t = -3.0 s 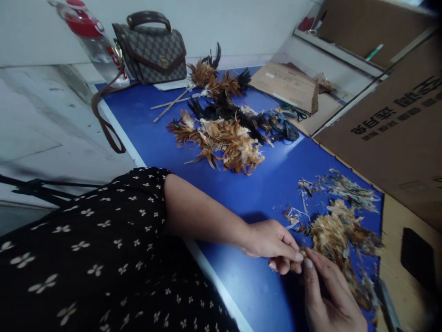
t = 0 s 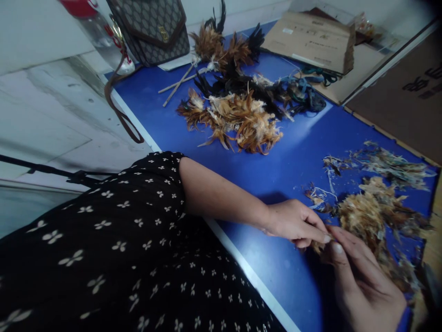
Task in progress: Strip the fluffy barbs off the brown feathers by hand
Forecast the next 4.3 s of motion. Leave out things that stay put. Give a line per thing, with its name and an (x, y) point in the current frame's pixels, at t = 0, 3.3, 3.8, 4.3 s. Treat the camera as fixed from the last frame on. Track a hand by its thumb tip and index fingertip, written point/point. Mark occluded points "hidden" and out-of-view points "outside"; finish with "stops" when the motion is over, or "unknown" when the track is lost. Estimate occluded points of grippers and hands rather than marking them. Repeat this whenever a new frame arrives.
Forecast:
small bunch of brown feathers: (320, 244) (338, 246) (337, 228) (331, 217)
left hand: (342, 252)/(326, 247) (339, 253)/(331, 251) (343, 230)/(334, 233) (338, 221)/(331, 223)

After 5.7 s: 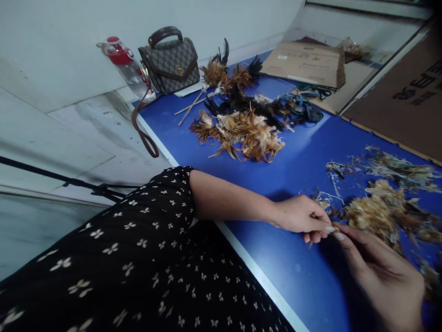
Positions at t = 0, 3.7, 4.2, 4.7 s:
left hand: (339, 236)/(328, 234) (345, 225)/(343, 226) (343, 228)/(342, 227) (345, 229)/(342, 225)

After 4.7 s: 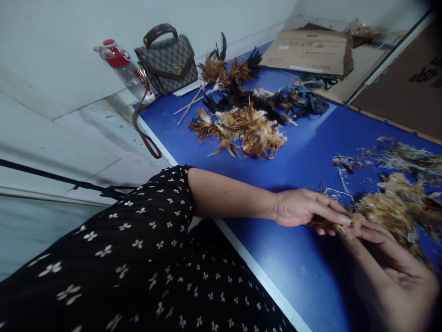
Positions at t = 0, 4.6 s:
small bunch of brown feathers: (338, 227) (323, 262)
left hand: (354, 228)/(351, 224) (334, 270)/(331, 252)
right hand: (344, 238)/(353, 233) (345, 244)/(342, 247)

